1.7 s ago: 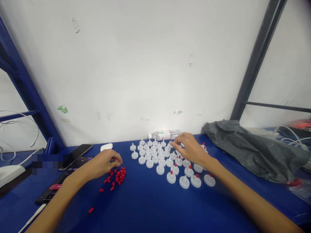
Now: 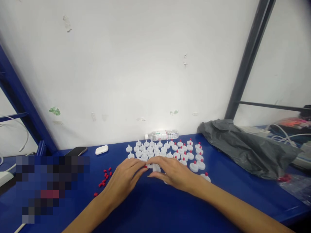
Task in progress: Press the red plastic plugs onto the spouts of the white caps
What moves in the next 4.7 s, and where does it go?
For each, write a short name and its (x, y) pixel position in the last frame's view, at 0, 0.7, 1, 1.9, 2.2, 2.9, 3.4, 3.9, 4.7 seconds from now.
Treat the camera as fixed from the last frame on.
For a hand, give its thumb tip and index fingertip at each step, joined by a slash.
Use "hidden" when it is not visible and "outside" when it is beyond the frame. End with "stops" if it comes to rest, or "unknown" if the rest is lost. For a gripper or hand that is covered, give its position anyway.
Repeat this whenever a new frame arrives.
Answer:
white spouted cap: (155, 167) (153, 167) (167, 145) (174, 151) (174, 152) hidden hidden hidden hidden
small red plug: (146, 166) (146, 167) (163, 141) hidden hidden hidden hidden hidden hidden
white spouted cap: hidden hidden hidden hidden hidden (168, 149) (158, 160) (157, 167) (151, 170)
small red plug: hidden hidden hidden hidden hidden hidden (134, 160) (148, 168) (148, 172)
left hand: (146, 169)/(148, 168) (145, 167)/(145, 177) (131, 157)/(131, 161) (113, 163)/(113, 165) (111, 166)/(109, 169) (108, 167)/(103, 171) (135, 162)/(138, 162) (147, 171)/(153, 167) (146, 171)/(148, 182)
right hand: (151, 178)/(146, 164) (151, 174)/(146, 174) (166, 147)/(163, 147) (168, 156)/(169, 155) (169, 155)/(171, 155) (166, 151)/(165, 148) (155, 168)/(156, 157) (151, 178)/(152, 165) (151, 173)/(153, 176)

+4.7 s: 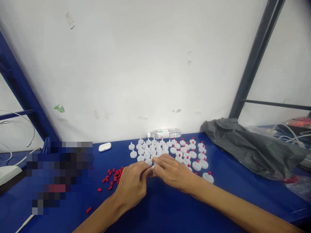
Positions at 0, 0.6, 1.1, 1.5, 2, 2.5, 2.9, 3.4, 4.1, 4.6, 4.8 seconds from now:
white spouted cap: (153, 167) (172, 145) (174, 149) hidden hidden hidden hidden hidden hidden hidden hidden
white spouted cap: hidden hidden hidden (171, 143) (170, 142) (153, 168) (152, 165) (149, 160) (159, 155) (173, 139) (172, 142)
small red plug: hidden hidden hidden hidden (126, 150) (144, 163) (146, 166) (144, 163) (154, 154) (170, 137) (170, 138)
left hand: (149, 168)/(150, 179) (115, 150)/(110, 159) unknown
right hand: (153, 171)/(155, 173) (165, 146)/(165, 146) (169, 150)/(170, 152) (170, 142)/(169, 143) (168, 144)/(166, 140) (158, 168)/(150, 171) (159, 165)/(153, 170) (153, 173)/(150, 164) (158, 156)/(152, 153) (169, 138)/(170, 137) (169, 141)/(170, 142)

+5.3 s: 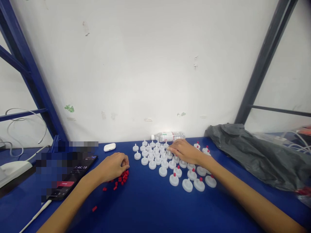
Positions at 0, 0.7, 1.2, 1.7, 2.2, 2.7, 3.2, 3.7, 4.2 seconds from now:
white spouted cap: (171, 150) (162, 164) (160, 167) (162, 169) (156, 167) (162, 156) (172, 149) hidden hidden
small red plug: hidden (149, 158) (151, 164) (153, 166) (152, 168) hidden hidden hidden hidden
left hand: (129, 165)/(126, 168) (148, 158)/(148, 159) (153, 164)/(152, 166) (153, 164)/(155, 166) (151, 167)/(147, 178) (146, 159)/(147, 161) (128, 157)/(126, 161) (127, 166)/(125, 170) (126, 164)/(124, 170)
right hand: (170, 149)/(170, 153) (161, 168)/(156, 163) (160, 172)/(159, 172) (160, 173)/(159, 172) (165, 175)/(158, 177) (167, 161)/(158, 159) (173, 149)/(167, 147) (173, 149)/(175, 157) (172, 149)/(175, 156)

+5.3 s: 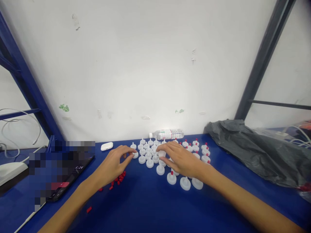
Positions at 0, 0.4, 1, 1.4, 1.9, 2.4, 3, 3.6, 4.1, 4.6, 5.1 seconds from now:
white spouted cap: (162, 154) (158, 166) (152, 166) (160, 151) (169, 148) hidden hidden hidden hidden hidden hidden
small red plug: (134, 153) (149, 164) (148, 166) (156, 147) hidden hidden hidden hidden hidden hidden hidden
white spouted cap: hidden hidden hidden hidden hidden hidden (169, 152) (169, 154) (170, 154) (173, 147) (160, 167)
small red plug: hidden hidden hidden hidden hidden hidden hidden hidden hidden (136, 156) (152, 166)
left hand: (135, 155)/(137, 154) (148, 163)/(151, 163) (146, 169)/(146, 177) (132, 157)/(132, 161) (127, 170)/(122, 173) (128, 168)/(126, 173) (129, 165)/(127, 170) (129, 164)/(128, 169) (130, 163)/(129, 168) (137, 160)/(136, 162) (151, 165)/(152, 165)
right hand: (161, 159)/(157, 153) (156, 172)/(150, 163) (159, 173)/(154, 177) (162, 155)/(157, 153) (169, 146)/(169, 151) unknown

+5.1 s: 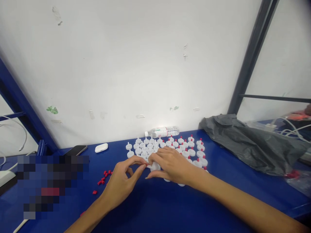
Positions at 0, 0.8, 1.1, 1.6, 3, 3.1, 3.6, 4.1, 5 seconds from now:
white spouted cap: (155, 166) (148, 172) (146, 173) (162, 150) hidden hidden hidden hidden hidden
small red plug: (146, 165) (146, 178) (144, 179) hidden hidden hidden hidden hidden hidden
white spouted cap: hidden hidden hidden hidden hidden hidden (158, 140) (152, 155) (145, 162)
small red plug: hidden hidden hidden hidden hidden hidden hidden (130, 153) (139, 160)
left hand: (145, 164)/(147, 165) (150, 181)/(155, 165) (150, 186)/(154, 175) (130, 147)/(129, 151) (111, 171)/(110, 172) (111, 171)/(110, 172) (114, 162)/(116, 165) (128, 155)/(132, 154) (134, 163)/(141, 160)
right hand: (147, 179)/(151, 164) (147, 177)/(145, 174) (147, 180)/(145, 180) (158, 153)/(158, 150) (154, 143)/(155, 146) (154, 142)/(155, 145) (155, 138)/(158, 142) (150, 158)/(146, 155) (145, 168)/(139, 159)

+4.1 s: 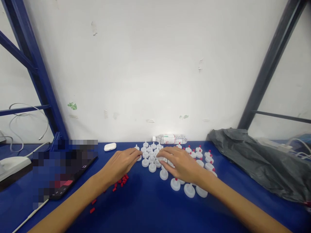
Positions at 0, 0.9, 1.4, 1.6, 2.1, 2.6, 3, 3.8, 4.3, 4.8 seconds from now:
white spouted cap: (163, 160) (157, 165) (156, 167) (156, 167) (155, 170) (175, 140) (171, 143) hidden hidden hidden
small red plug: (141, 155) (151, 163) (151, 166) (149, 166) (151, 171) (172, 136) (170, 139) hidden hidden hidden
left hand: (139, 157)/(142, 156) (146, 165)/(153, 163) (148, 169)/(152, 166) (149, 168)/(150, 166) (147, 169)/(146, 177) (135, 156)/(135, 159) (133, 160)/(132, 164) (125, 155)/(130, 142) (131, 161)/(131, 163) (134, 176)/(130, 179)
right hand: (162, 162)/(157, 158) (157, 172)/(153, 162) (155, 174)/(153, 165) (156, 174)/(154, 166) (155, 177)/(153, 171) (171, 140)/(169, 137) (169, 142)/(170, 142) (169, 132)/(167, 128) (165, 137)/(166, 137) (167, 175)/(166, 172)

